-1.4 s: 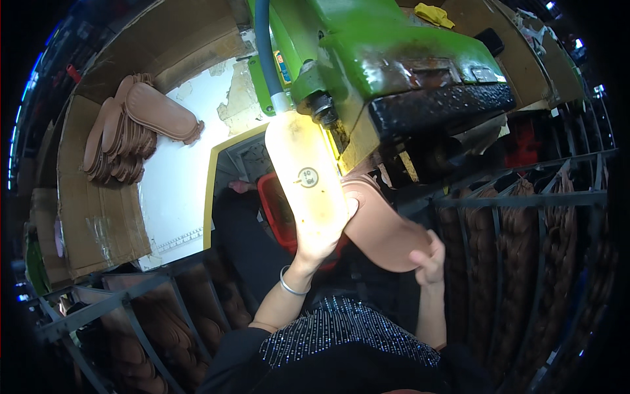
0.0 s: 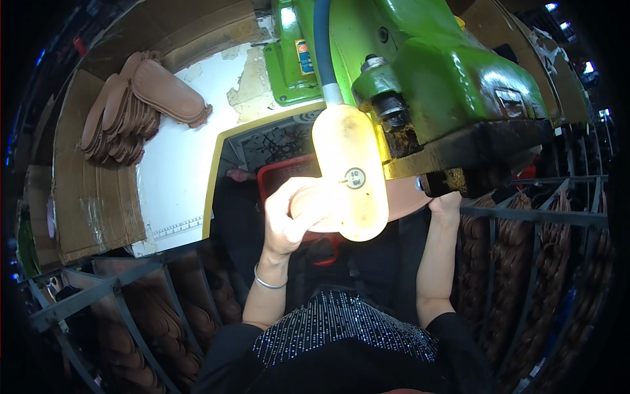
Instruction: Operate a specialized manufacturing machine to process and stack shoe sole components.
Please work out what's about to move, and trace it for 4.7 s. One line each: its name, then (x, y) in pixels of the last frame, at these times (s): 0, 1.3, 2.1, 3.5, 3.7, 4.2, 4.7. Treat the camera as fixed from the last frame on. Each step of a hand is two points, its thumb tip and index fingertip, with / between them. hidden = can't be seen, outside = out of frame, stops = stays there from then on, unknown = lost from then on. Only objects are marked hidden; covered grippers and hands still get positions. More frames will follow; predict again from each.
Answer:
brown rubber shoe sole: (388, 199) (389, 199) (312, 229) (399, 208) (387, 206) (314, 223) (360, 220)
left hand: (322, 209)/(318, 184) (322, 212)/(321, 187) (282, 246)/(277, 233) (345, 212)/(338, 188) (335, 215)/(329, 189) (274, 235)/(260, 228) (350, 256)/(347, 243)
right hand: (439, 163)/(436, 146) (439, 160)/(439, 144) (366, 187)/(371, 185) (452, 200)/(450, 187) (444, 177)/(442, 164) (372, 192)/(385, 144) (363, 194)/(384, 165)

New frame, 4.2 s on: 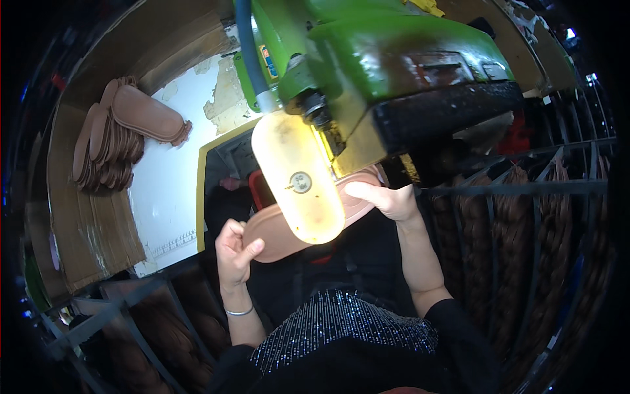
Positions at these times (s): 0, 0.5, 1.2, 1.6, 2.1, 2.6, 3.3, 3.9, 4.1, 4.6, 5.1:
brown rubber shoe sole: (297, 225) (351, 215) (433, 30) (385, 22) stops
brown rubber shoe sole: (149, 114) (149, 114) (160, 102) (210, 213) (366, 229) (383, 218) (366, 197) (341, 227) (356, 217) (388, 216) (363, 196)
left hand: (264, 241)/(250, 235) (344, 252)/(340, 239) (166, 141)/(151, 141) (194, 227)/(160, 221) (366, 209)/(362, 199) (357, 198)/(352, 179) (306, 219)/(297, 194) (320, 251)/(317, 233) (343, 196)/(337, 177) (343, 208)/(330, 182) (300, 204)/(296, 184)
right hand: (351, 187)/(359, 136) (343, 189)/(361, 158) (417, 59)/(420, 61) (338, 167)/(351, 126) (353, 260)/(353, 236) (402, 252)/(402, 224) (419, 173)/(417, 151) (356, 183)/(357, 155) (353, 210)/(360, 176) (434, 233)/(435, 221) (422, 147)/(420, 133)

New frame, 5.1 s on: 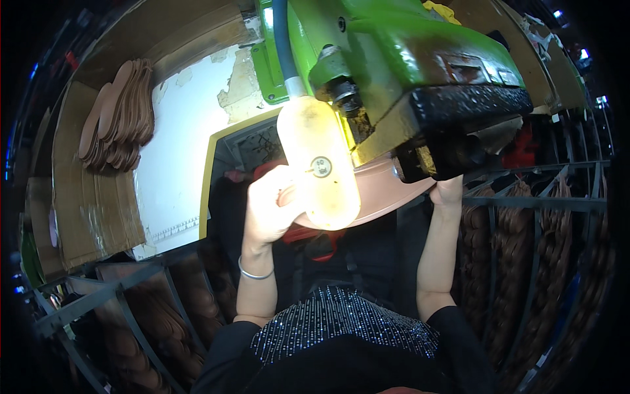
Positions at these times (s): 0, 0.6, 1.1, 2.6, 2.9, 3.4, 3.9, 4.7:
brown rubber shoe sole: (371, 191) (321, 237) (442, 161) hidden hidden hidden hidden hidden
brown rubber shoe sole: (115, 98) (115, 98) (115, 98) (323, 214) (380, 213) (397, 210) (378, 186) (385, 179)
left hand: (306, 195)/(304, 176) (298, 252)/(284, 247) (232, 182)/(220, 167) (306, 222)/(291, 192) (373, 185)/(367, 180) (355, 199)/(346, 179) (328, 198)/(327, 184) (346, 187)/(342, 178)
right hand: (430, 150)/(429, 136) (348, 182)/(357, 157) (488, 146)/(498, 137) (366, 226)/(374, 195) (365, 255)/(363, 228) (439, 217)/(440, 193) (441, 154)/(443, 132) (449, 163)/(452, 143)

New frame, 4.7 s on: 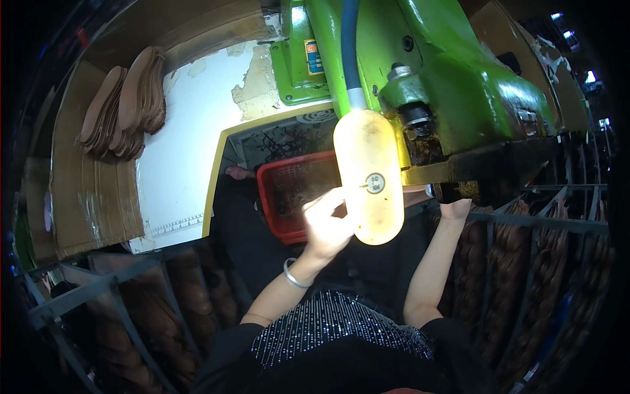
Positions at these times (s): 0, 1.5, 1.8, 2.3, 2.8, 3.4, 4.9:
brown rubber shoe sole: (408, 195) (359, 240) (390, 232) (390, 229) (397, 214) (386, 233) (333, 217)
left hand: (361, 197)/(358, 188) (333, 260)/(330, 236) (378, 204)/(375, 185) (368, 229)/(360, 213) (326, 209)/(308, 200) (361, 205)/(355, 192) (265, 226)/(255, 224)
right hand: (457, 181)/(461, 161) (363, 192)/(370, 169) (369, 236)/(380, 201) (396, 210)/(398, 193) (416, 181)/(418, 176) (373, 193)/(389, 174) (391, 191)/(393, 160)

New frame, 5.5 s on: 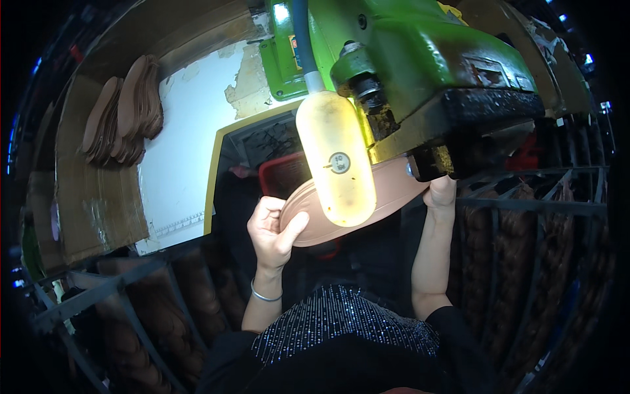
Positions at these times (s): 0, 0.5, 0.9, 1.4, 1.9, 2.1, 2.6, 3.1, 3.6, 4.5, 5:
brown rubber shoe sole: (359, 200) (390, 197) (336, 207) (388, 200) (322, 214) (340, 229) (366, 212) (390, 212) (404, 200) (358, 209) (482, 82)
left hand: (302, 213)/(288, 207) (348, 191)/(342, 177) (310, 204)/(304, 199) (351, 186)/(344, 178) (286, 212)/(278, 216) (317, 243)/(311, 241) (330, 231)/(323, 206) (374, 188)/(375, 180) (349, 198)/(348, 183) (328, 243)/(323, 230) (133, 105)/(115, 109)
right hand: (421, 157)/(419, 144) (446, 149)/(444, 136) (406, 164)/(408, 142) (443, 146)/(438, 135) (376, 176)/(375, 148) (356, 178)/(364, 156) (424, 193)/(421, 184) (384, 250)/(378, 243) (457, 206)/(455, 197) (362, 189)/(383, 153) (487, 109)/(493, 109)

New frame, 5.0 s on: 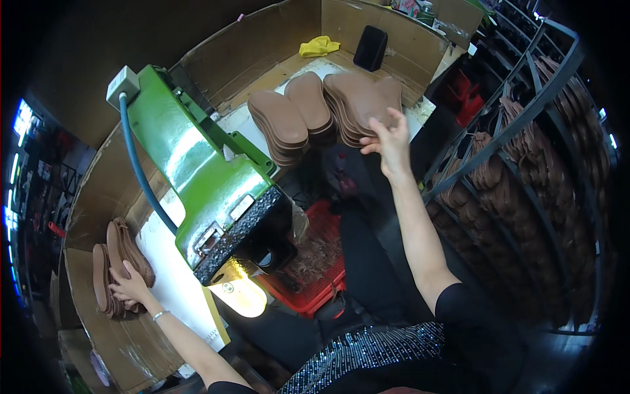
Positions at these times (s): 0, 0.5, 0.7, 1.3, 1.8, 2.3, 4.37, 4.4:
brown rubber shoe sole: (118, 251) (195, 279) (289, 292) (339, 270) (334, 251) (293, 290) (278, 291) (276, 293)
left hand: (125, 263)/(112, 269) (212, 307)/(191, 302) (290, 318)/(255, 293) (308, 260)/(302, 251) (301, 273)/(287, 261) (274, 311)/(262, 302) (252, 304)/(244, 294) (250, 308)/(242, 298)
right hand: (377, 120)/(386, 112) (346, 208)/(341, 202) (335, 254)/(328, 236) (368, 295)/(359, 272) (380, 207)/(376, 188) (349, 222)/(346, 203) (330, 236)/(319, 221) (322, 246)/(314, 229)

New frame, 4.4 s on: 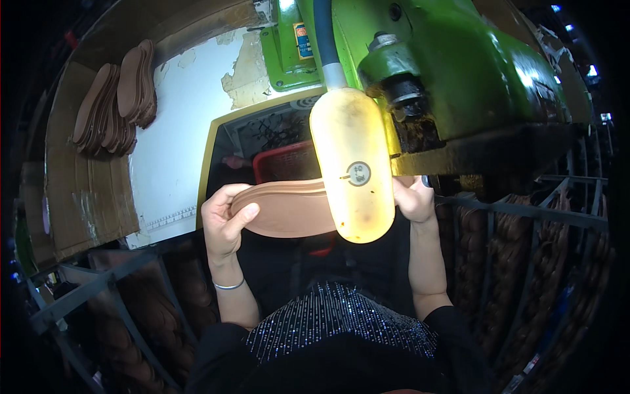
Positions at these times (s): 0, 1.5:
brown rubber shoe sole: (315, 208) (338, 197)
left hand: (258, 205)/(254, 188) (338, 179)/(319, 167)
right hand: (383, 184)/(385, 161) (410, 166)/(418, 145)

